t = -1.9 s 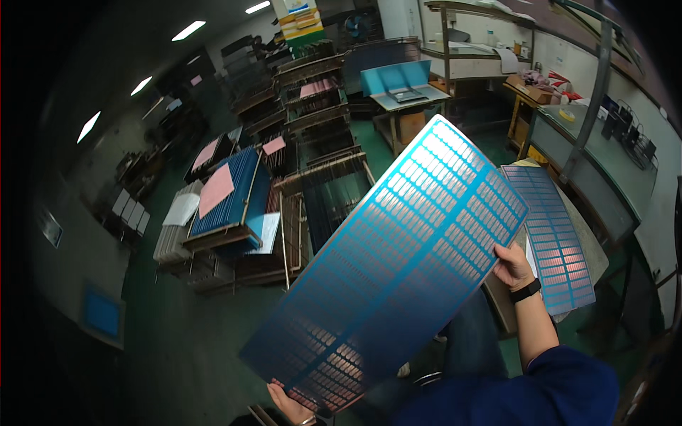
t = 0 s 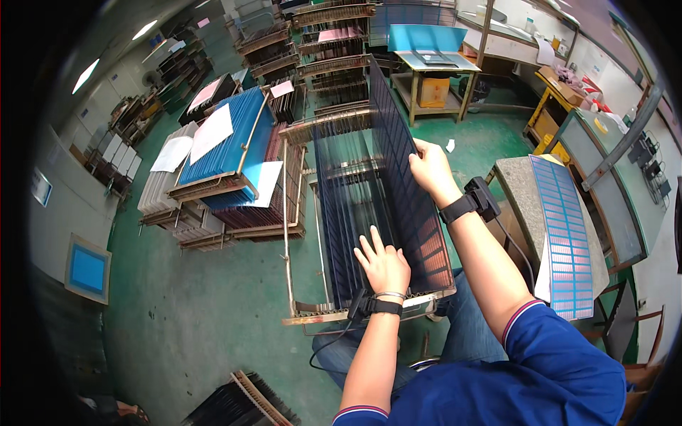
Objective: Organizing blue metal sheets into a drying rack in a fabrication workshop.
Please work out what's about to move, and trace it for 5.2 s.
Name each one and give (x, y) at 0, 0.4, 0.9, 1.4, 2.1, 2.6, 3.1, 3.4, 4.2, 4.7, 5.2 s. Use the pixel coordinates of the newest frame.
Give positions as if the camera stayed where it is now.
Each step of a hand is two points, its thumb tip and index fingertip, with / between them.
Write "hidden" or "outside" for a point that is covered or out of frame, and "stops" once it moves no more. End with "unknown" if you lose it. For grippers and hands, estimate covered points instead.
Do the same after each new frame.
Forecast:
blue patterned metal sheet: (407, 192) (408, 191) (404, 204) (395, 203) (383, 201) (412, 172) (407, 167) (423, 228) (417, 270) (433, 291) (409, 260)
right hand: (411, 154)/(402, 141) (410, 152)/(400, 139) (401, 198)/(396, 186) (440, 217)/(430, 203) (376, 221)/(383, 219) (433, 126)/(439, 134) (490, 200)/(468, 189) (561, 180)/(550, 162) (571, 182)/(561, 170) (567, 206)/(558, 185) (545, 207)/(537, 196)

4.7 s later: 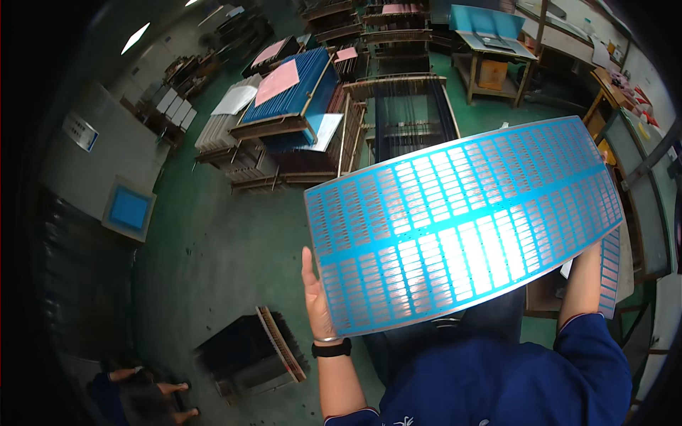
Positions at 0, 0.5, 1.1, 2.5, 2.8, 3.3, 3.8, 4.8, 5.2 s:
blue patterned metal sheet: (469, 218) (451, 201) (441, 200) (470, 137) (475, 98) (492, 149) (487, 121) (446, 138) (443, 151)
left hand: (326, 277)/(314, 252) (334, 263)/(341, 246) (304, 280)/(307, 262) (320, 271)/(335, 265) (394, 259)/(394, 252) (394, 259)/(397, 237) (407, 193)/(408, 188) (421, 202)/(422, 181) (423, 202)/(422, 182)
right hand: (601, 180)/(593, 159) (584, 188)/(577, 176) (567, 192)/(560, 180) (552, 192)/(528, 162) (514, 193)/(509, 177) (548, 180)/(533, 167) (517, 130)/(511, 117) (454, 124)/(454, 120) (446, 127)/(448, 122)

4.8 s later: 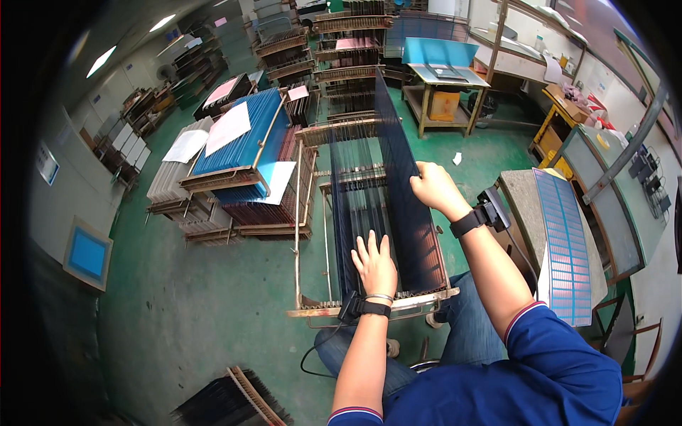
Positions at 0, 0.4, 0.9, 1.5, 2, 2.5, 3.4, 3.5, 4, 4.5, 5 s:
blue patterned metal sheet: (408, 192) (404, 202) (394, 197) hidden hidden hidden hidden hidden hidden hidden hidden
blue patterned metal sheet: hidden hidden hidden (382, 200) (412, 159) (426, 232) (448, 257) (448, 275) (442, 272) (413, 266) (415, 265)
left hand: (384, 257)/(384, 236) (387, 256)/(384, 236) (391, 253)/(384, 232) (383, 247)/(370, 229) (363, 324)/(373, 292) (288, 353)/(287, 337) (240, 365)/(233, 351) (244, 362)/(234, 348) (297, 346)/(303, 325) (300, 341)/(301, 320) (287, 349)/(281, 335)
right hand: (416, 177)/(415, 171) (406, 178)/(407, 171) (389, 204)/(389, 184) (384, 192)/(392, 193) (495, 190)/(480, 192) (580, 187)/(573, 172) (567, 199)/(562, 188) (572, 195)/(567, 183) (557, 215)/(543, 202) (538, 223)/(534, 215) (532, 230)/(523, 222)

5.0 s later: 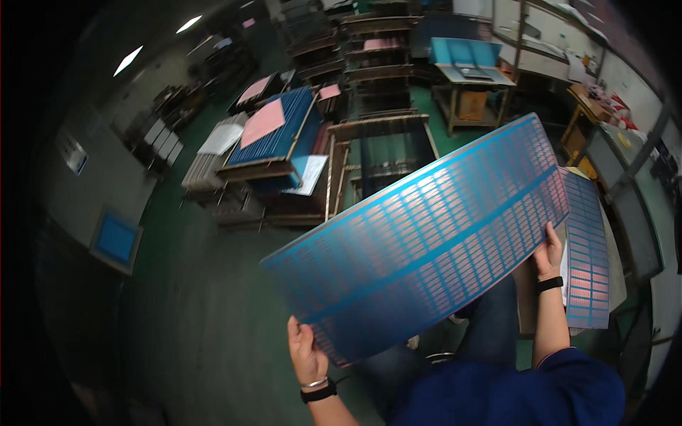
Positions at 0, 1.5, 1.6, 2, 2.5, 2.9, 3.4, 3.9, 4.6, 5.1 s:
blue patterned metal sheet: (432, 250) hidden (484, 138) (449, 162) (427, 182) (422, 182) (426, 181) (423, 194) (418, 192) hidden
left hand: (305, 324)/(301, 311) (395, 300)/(403, 291) (380, 309)/(389, 298) (354, 296)/(360, 289) (389, 251)/(385, 240) (395, 254)/(388, 239) unknown

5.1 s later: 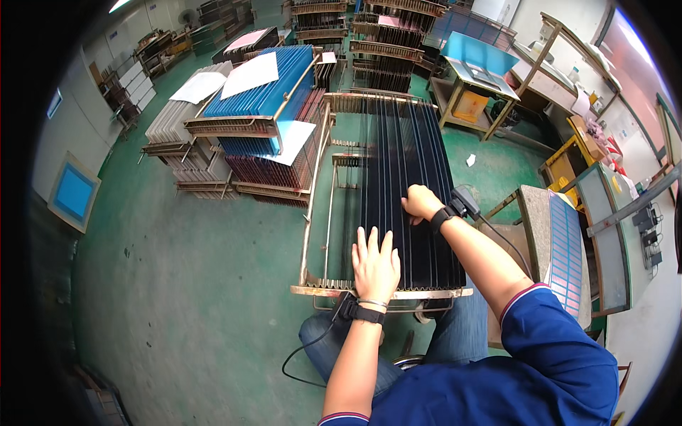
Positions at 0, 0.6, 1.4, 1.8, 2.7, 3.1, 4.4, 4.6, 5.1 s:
blue patterned metal sheet: (406, 197) (496, 157) (491, 267) (518, 280) (558, 335) (550, 329) (559, 301) (555, 307) (538, 317)
left hand: (393, 251)/(388, 233) (373, 271)/(377, 249) (394, 327)/(390, 304) (361, 308)/(358, 283) (375, 287)/(378, 271) (413, 295)/(417, 270) (390, 283)/(397, 295) (450, 311)/(449, 290) (483, 310)/(488, 294)
right hand: (403, 200)/(410, 208) (557, 138)/(545, 141) (570, 276)/(565, 266) (595, 307)/(592, 297) (609, 335)/(611, 326) (601, 337)/(604, 323) (594, 352)/(596, 339) (587, 351)/(587, 342) (591, 346)/(590, 336)

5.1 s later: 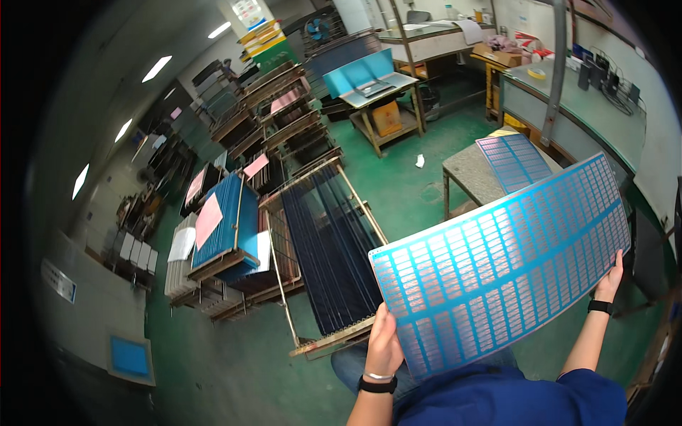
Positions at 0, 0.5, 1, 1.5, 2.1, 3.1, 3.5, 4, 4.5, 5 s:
blue patterned metal sheet: (506, 277) (383, 184) (310, 232) (324, 230) (344, 240) hidden hidden hidden hidden hidden
blue patterned metal sheet: hidden hidden hidden hidden hidden (372, 243) (390, 233) (426, 201) (454, 243) (447, 267)
left hand: (392, 316)/(397, 299) (369, 309)/(382, 310) (345, 269)/(333, 266) (348, 274)/(341, 275) (347, 276)/(343, 275) (320, 290)/(332, 278) (309, 289)/(336, 279) (377, 303)/(377, 281) (305, 324)/(310, 318) (280, 340)/(292, 347)
right hand: (617, 247)/(609, 238) (443, 222)/(436, 203) (326, 234)/(327, 219) (327, 219)/(332, 215) (357, 255)/(351, 248) (428, 217)/(415, 209) (449, 210)/(434, 203) (488, 214)/(478, 200) (592, 210)/(579, 197) (563, 232)/(551, 224)

